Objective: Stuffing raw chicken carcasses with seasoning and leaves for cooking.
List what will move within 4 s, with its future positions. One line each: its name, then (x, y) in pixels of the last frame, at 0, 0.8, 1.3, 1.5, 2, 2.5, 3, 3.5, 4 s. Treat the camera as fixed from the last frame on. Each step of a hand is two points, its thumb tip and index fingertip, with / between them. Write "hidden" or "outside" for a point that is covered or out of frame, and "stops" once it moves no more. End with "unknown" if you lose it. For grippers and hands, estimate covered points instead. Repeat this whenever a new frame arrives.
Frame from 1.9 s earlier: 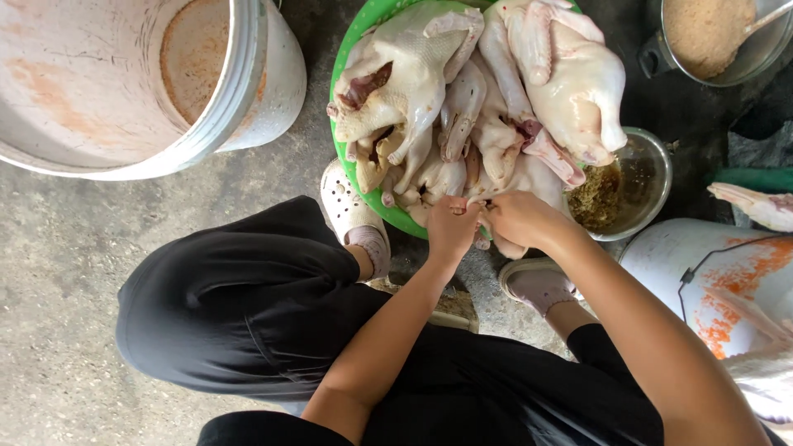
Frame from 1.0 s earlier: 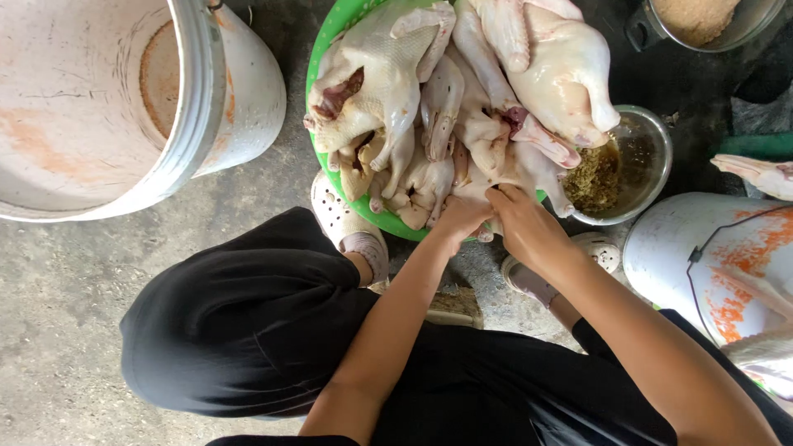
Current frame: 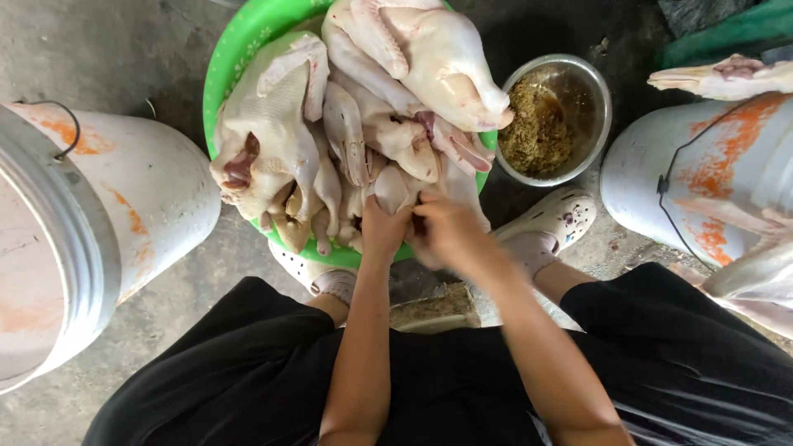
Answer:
small steel bowl of herb paste: (550, 120) (550, 120) (550, 120) (550, 120) (550, 120) (550, 120) (550, 120) (579, 5) outside
raw poultry carcass with slit belly: (428, 198) (413, 202) (409, 197) (411, 183) (419, 184) (425, 198) stops
left hand: (409, 206)/(385, 195) (394, 202)/(382, 200) (391, 199)/(389, 208) (394, 197)/(392, 202) (407, 201)/(399, 200) (352, 144)/(310, 107) (413, 143)/(395, 110) (384, 143)/(375, 129) (375, 154)/(369, 141)
right hand: (428, 222)/(418, 214) (547, 107)/(548, 99) (416, 205)/(410, 195) (411, 209)/(407, 194) (408, 216)/(412, 207) (544, 129)/(532, 121) (526, 179)/(517, 187) (560, 82)/(557, 82) outside

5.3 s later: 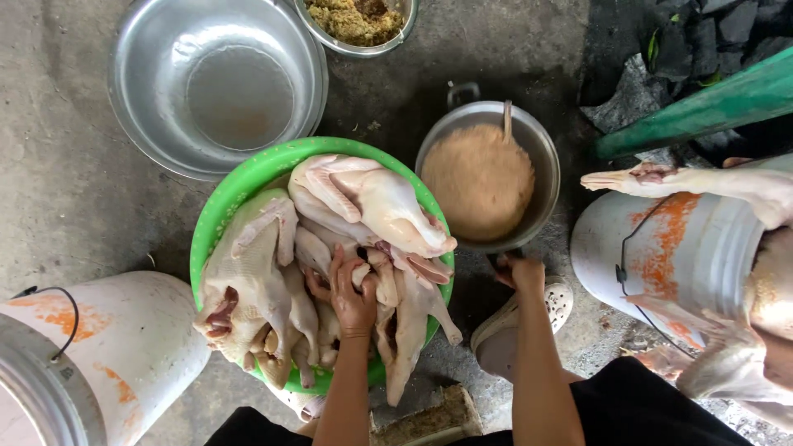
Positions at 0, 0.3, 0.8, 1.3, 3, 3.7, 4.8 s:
metal spoon: (507, 126) (507, 126) (519, 166) (538, 170) (395, 224) (541, 183) (393, 227)
pale pink raw poultry carcass: (378, 204) (378, 204) (378, 204) (366, 190) (359, 194) (365, 200) (350, 185)
left hand: (364, 276)/(360, 262) (364, 274)/(359, 261) (369, 274)/(362, 259) (434, 213)/(410, 198) (348, 242)/(345, 237) (381, 238)/(375, 231) (377, 232)/(369, 205)
right hand: (506, 253)/(504, 254) (507, 158)/(523, 139) (519, 162)/(519, 158) (548, 176)/(545, 168) (415, 232)/(400, 229) (555, 184)/(548, 180) (428, 230)/(415, 222)

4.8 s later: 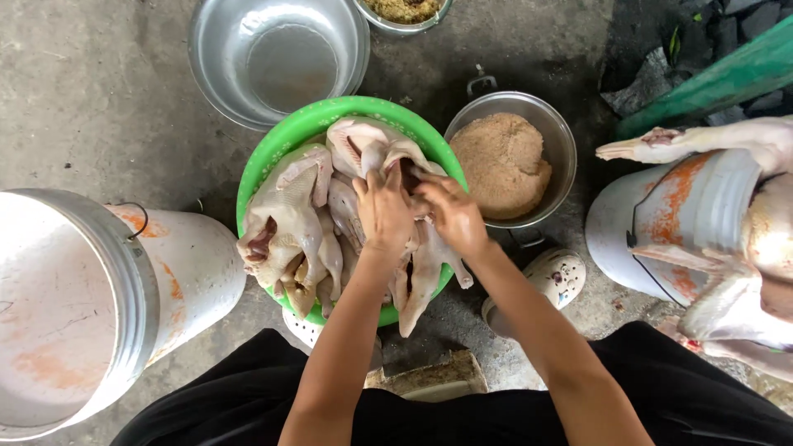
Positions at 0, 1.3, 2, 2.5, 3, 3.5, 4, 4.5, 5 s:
metal spoon: (415, 181) (425, 185) (429, 181) (426, 181) (532, 148) (537, 167) (542, 148) (338, 183) (456, 141)
whitish raw poultry carcass: (287, 217) (287, 217) (287, 217) (287, 217) (287, 217) (287, 188) (289, 200) (279, 176) (289, 163)
left hand: (400, 190)/(395, 164) (418, 204)/(411, 187) (416, 207)/(418, 179) (412, 209)/(406, 196) (417, 215)/(407, 197) (261, 225)/(225, 209) (265, 214)/(276, 220) (297, 207)/(289, 198) (312, 200)/(288, 194)
right hand: (446, 191)/(435, 182) (438, 177)/(436, 179) (450, 177)/(448, 177) (447, 183)/(444, 182) (546, 154)/(540, 157) (563, 176)/(563, 169) (584, 170)/(573, 167) (376, 177)/(370, 179) (482, 166)/(476, 173)

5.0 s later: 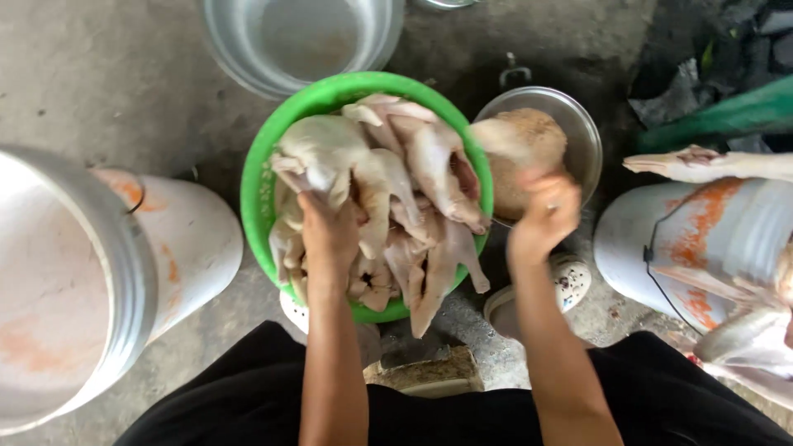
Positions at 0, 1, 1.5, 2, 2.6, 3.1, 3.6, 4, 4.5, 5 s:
metal spoon: (512, 152) (574, 161) (363, 183) (549, 127) (551, 178) (564, 166) (437, 204) (506, 186) (562, 171) (565, 162)
whitish raw poultry carcass: (332, 161) (352, 163) (329, 160) (310, 173) (289, 196) stops
left hand: (348, 201)/(320, 191) (350, 196)/(330, 183) (348, 189)/(324, 179) (269, 198)/(251, 192) (414, 208)/(398, 187) (381, 207)/(371, 209) (377, 208)/(376, 210) (382, 210)/(381, 202) (399, 208)/(393, 203) (386, 214)/(391, 202)
right hand: (538, 183)/(530, 189) (613, 186)/(607, 180) (390, 193)/(373, 186) (572, 155)/(561, 159) (575, 189)/(570, 182) (600, 197)/(594, 191) (463, 207)/(454, 208) (503, 225)/(493, 224) (587, 170)/(580, 166) (594, 184)/(590, 175)

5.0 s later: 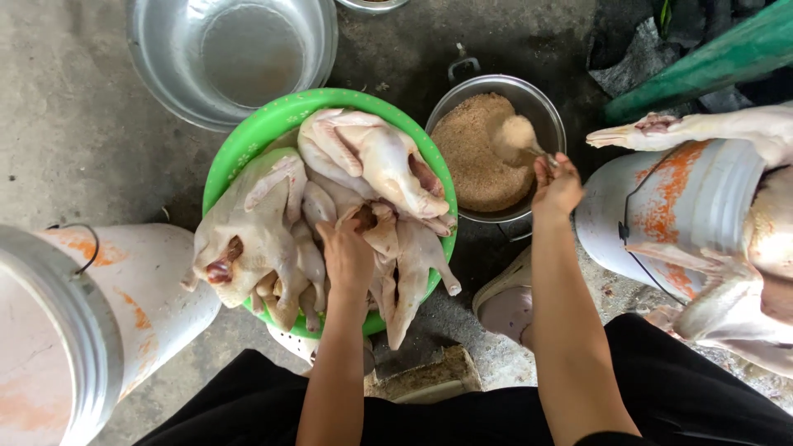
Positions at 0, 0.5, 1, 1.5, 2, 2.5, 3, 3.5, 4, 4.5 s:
metal spoon: (532, 146) (440, 199) (358, 216) (349, 216) (528, 134) (518, 137) (531, 120) (352, 225) (259, 289) (473, 158)
whitish raw poultry carcass: (252, 225) (252, 225) (252, 225) (252, 225) (252, 225) (249, 207) (242, 205) (236, 215) (222, 219) (229, 211)
left hand: (351, 235)/(354, 222) (350, 237)/(343, 209) (341, 241)/(340, 207) (342, 238)/(335, 210) (288, 254)/(252, 246) (260, 281)/(247, 283) (272, 277)/(236, 257) (258, 274)/(240, 269) (248, 270)/(229, 264) (258, 274)/(234, 259)
right hand: (565, 164)/(559, 155) (497, 200)/(487, 203) (388, 232)/(370, 230) (366, 233)/(357, 231) (555, 155)/(543, 153) (538, 144)/(531, 137) (564, 143)/(561, 135) (400, 213)/(393, 214) (288, 275)/(278, 276) (497, 167)/(487, 167)

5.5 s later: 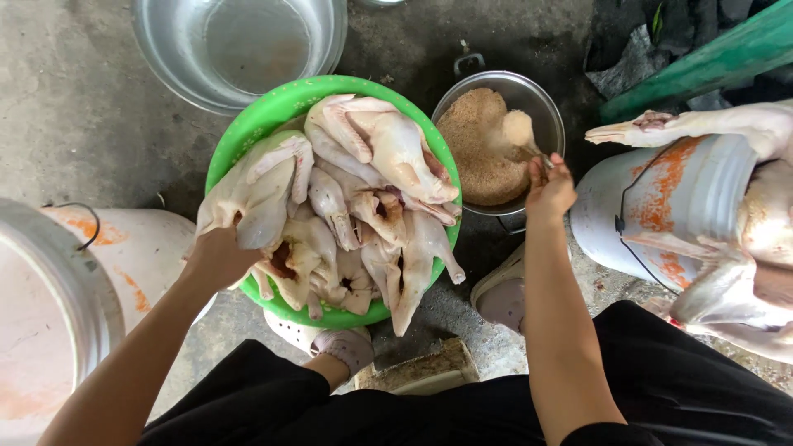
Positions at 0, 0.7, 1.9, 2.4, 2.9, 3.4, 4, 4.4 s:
metal spoon: (529, 144) (290, 247) (530, 170) (524, 163) (430, 244) (404, 256) (510, 166) (511, 157)
whitish raw poultry carcass: (256, 188) (238, 197) (244, 205) stops
raw poultry carcass with slit belly: (415, 260) (415, 260) (415, 260) (415, 260) (392, 264) (386, 247) (400, 258) (401, 254)
left hand: (264, 255)/(235, 245) (265, 245)/(234, 241) (387, 244)/(369, 244) (396, 278)/(377, 270) (362, 255)/(359, 262) (363, 247)/(360, 249) (372, 262)/(367, 264) (369, 259)/(363, 261)
right hand: (559, 165)/(553, 155) (310, 237)/(305, 235) (551, 181)/(540, 174) (561, 184)/(549, 173) (477, 232)/(462, 237) (429, 259)/(422, 260) (533, 168)/(524, 159) (541, 174)/(530, 163)

